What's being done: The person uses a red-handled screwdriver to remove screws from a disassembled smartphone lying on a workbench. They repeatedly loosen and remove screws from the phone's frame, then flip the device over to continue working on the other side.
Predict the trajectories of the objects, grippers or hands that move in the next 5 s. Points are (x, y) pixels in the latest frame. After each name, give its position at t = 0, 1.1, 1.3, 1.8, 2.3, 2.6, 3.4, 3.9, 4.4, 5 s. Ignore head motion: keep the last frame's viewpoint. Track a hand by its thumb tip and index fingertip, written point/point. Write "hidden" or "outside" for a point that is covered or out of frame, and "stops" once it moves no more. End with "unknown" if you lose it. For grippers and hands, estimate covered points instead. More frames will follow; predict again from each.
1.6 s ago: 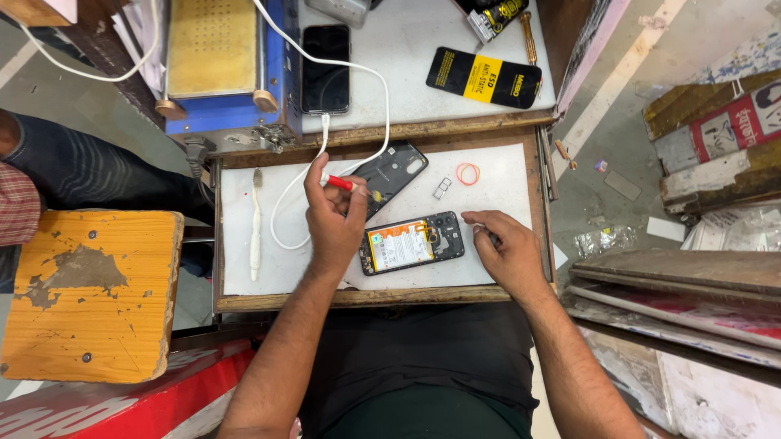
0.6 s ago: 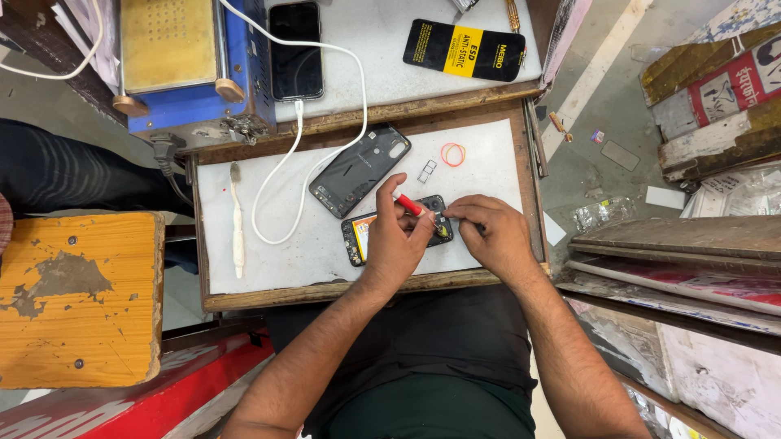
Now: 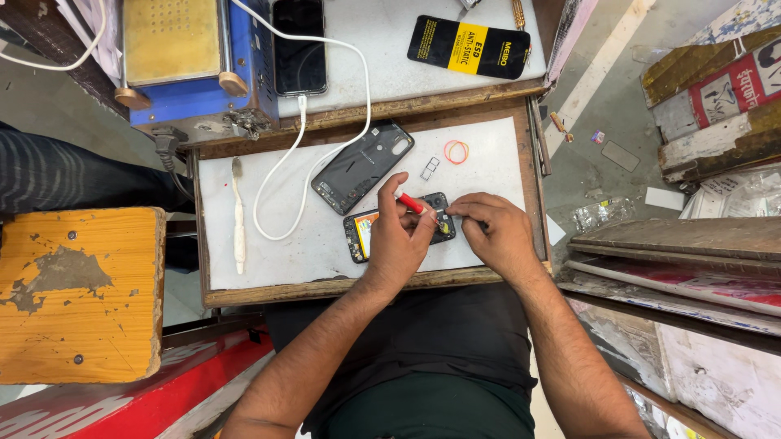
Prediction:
red-handled screwdriver: (419, 209) (417, 210) (418, 210) (425, 218) (464, 235) hidden hidden hidden hidden hidden
left hand: (431, 215)/(405, 176) (432, 216)/(405, 177) (433, 216)/(407, 178) (440, 226)/(418, 188) (464, 241)/(497, 232) (459, 236)/(490, 221) (462, 240)/(494, 223) (462, 246)/(494, 225) (446, 240)/(491, 225) (450, 244)/(488, 219)
right hand: (470, 219)/(452, 210) (471, 218)/(453, 210) (471, 218)/(453, 211) (470, 218)/(453, 211) (463, 220)/(457, 211) (465, 221)/(457, 210) (476, 241)/(478, 190) (476, 239)/(482, 188) (478, 239)/(481, 186) (479, 233)/(486, 195)

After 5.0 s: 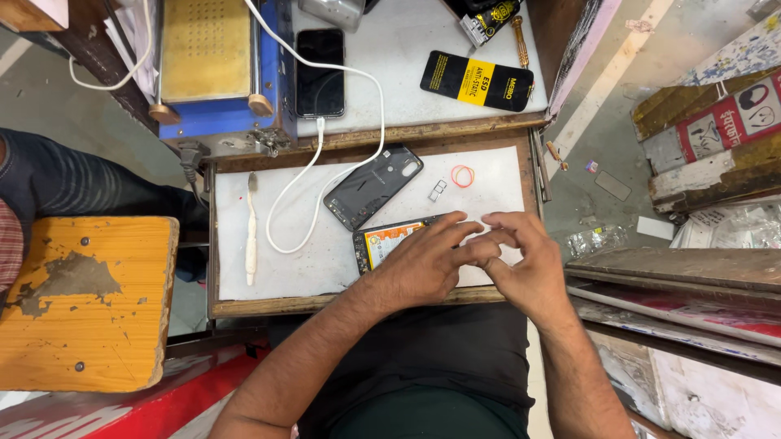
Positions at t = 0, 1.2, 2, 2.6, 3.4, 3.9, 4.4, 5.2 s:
red-handled screwdriver: hidden (348, 248) (347, 200) (321, 217) (353, 243) (362, 246) (365, 253) (345, 200)
left hand: (452, 264)/(490, 241) (359, 251)/(326, 216) (350, 213)/(340, 188) (332, 219)/(330, 207) (373, 248)/(367, 225) (374, 248)/(367, 234) (368, 257)/(364, 233) (361, 198)/(317, 160)
right hand: (480, 254)/(489, 218) (444, 259)/(442, 233) (449, 254)/(448, 232) (440, 267)/(440, 227) (419, 286)/(407, 253) (388, 305)/(379, 271) (381, 299)/(378, 261) (379, 291)/(377, 260)

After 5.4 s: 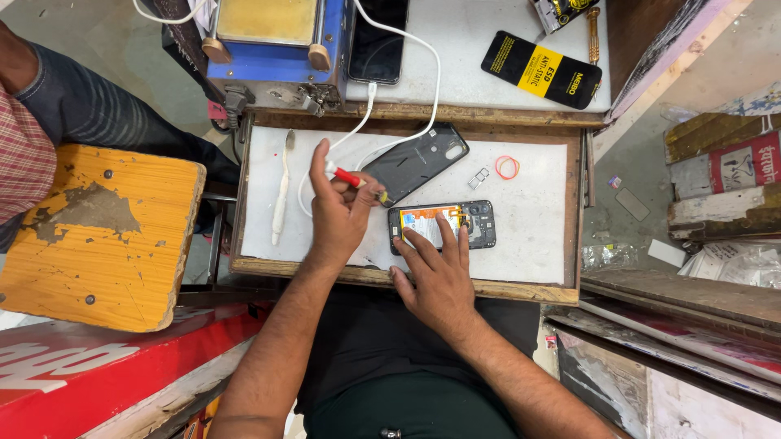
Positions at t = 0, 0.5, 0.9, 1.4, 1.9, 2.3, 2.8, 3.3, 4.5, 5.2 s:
red-handled screwdriver: (358, 184) (346, 194) (341, 192) (345, 187) (378, 236) (387, 229) (391, 222) (392, 221) (347, 196) (360, 199)
left hand: (375, 182)/(330, 142) (362, 188)/(321, 157) (356, 190)/(315, 157) (350, 186)/(351, 182) (394, 248)/(381, 242) (396, 254)/(383, 249) (398, 248)/(384, 246) (396, 245)/(385, 243) (365, 196)/(323, 161) (374, 199)/(338, 163)
right hand: (393, 273)/(396, 239) (399, 252)/(399, 225) (395, 242)/(395, 220) (402, 243)/(398, 222) (407, 249)/(399, 224) (410, 248)/(405, 227) (411, 242)/(405, 221) (409, 248)/(405, 214) (400, 251)/(399, 224) (399, 252)/(399, 225)

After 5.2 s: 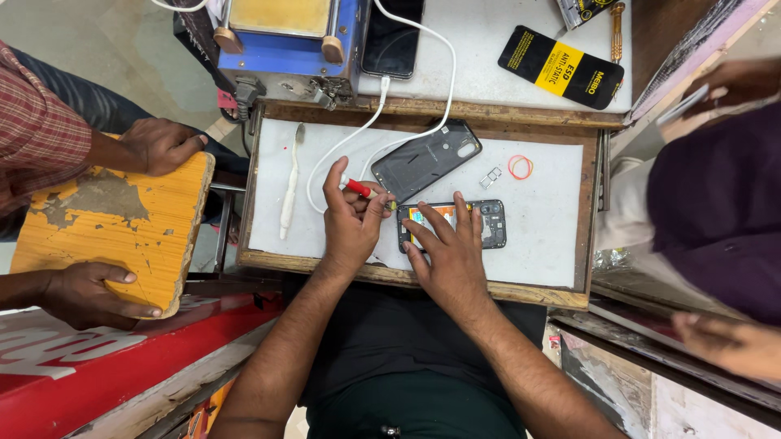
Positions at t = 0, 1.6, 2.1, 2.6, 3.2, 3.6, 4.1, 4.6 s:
red-handled screwdriver: (369, 194) (402, 197) (398, 197) (396, 193) (399, 202) (363, 182) (353, 185) (362, 213)
left hand: (383, 194)/(347, 157) (404, 201)/(414, 172) (402, 199)/(411, 173) (404, 197)/(411, 175) (403, 198)/(414, 177) (374, 187)/(364, 147) (357, 186)/(337, 146) (367, 216)/(342, 175)

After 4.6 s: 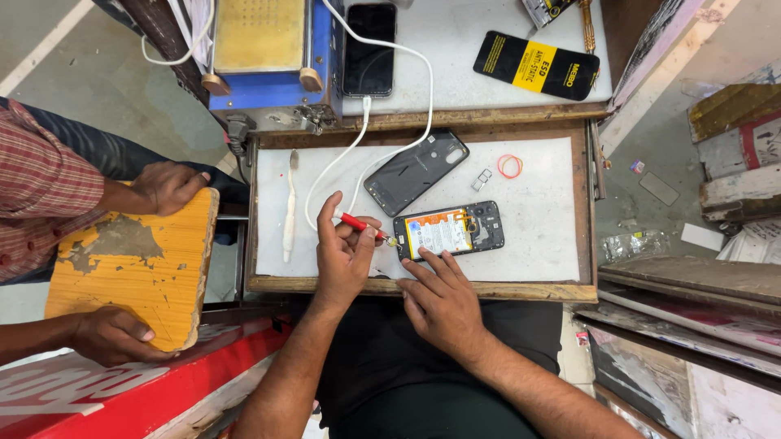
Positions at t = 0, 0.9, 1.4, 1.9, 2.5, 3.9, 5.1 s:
red-handled screwdriver: (365, 228) (363, 228) (364, 228) (364, 229) (372, 240) (396, 240) (402, 234)
left hand: (370, 230)/(342, 193) (364, 232)/(341, 198) (364, 231)/(343, 197) (366, 234)/(344, 200) (376, 245)/(356, 221) (398, 245)/(405, 221) (405, 246)/(408, 226)
right hand: (409, 295)/(401, 281) (411, 295)/(403, 282) (410, 294)/(403, 281) (411, 295)/(403, 280) (409, 295)/(402, 282) (411, 295)/(403, 280) (424, 205)/(421, 194)

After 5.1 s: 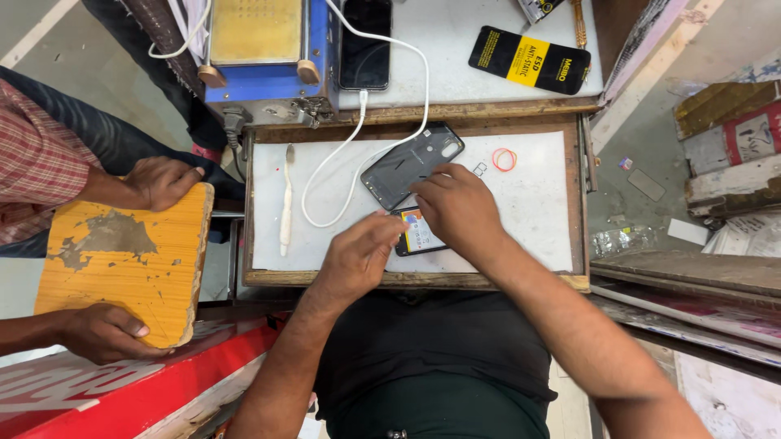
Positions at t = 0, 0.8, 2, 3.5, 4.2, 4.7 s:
red-handled screwdriver: (399, 228) (391, 236) (391, 246) (369, 214) (370, 225) (373, 224)
left hand: (401, 240)/(404, 220) (402, 241)/(399, 223) (403, 251)/(374, 222) (390, 211)/(358, 192) (392, 222)/(363, 205) (394, 222)/(370, 205)
right hand: (420, 199)/(416, 189) (408, 188)/(409, 180) (419, 262)/(425, 253) (423, 260)/(427, 262) stops

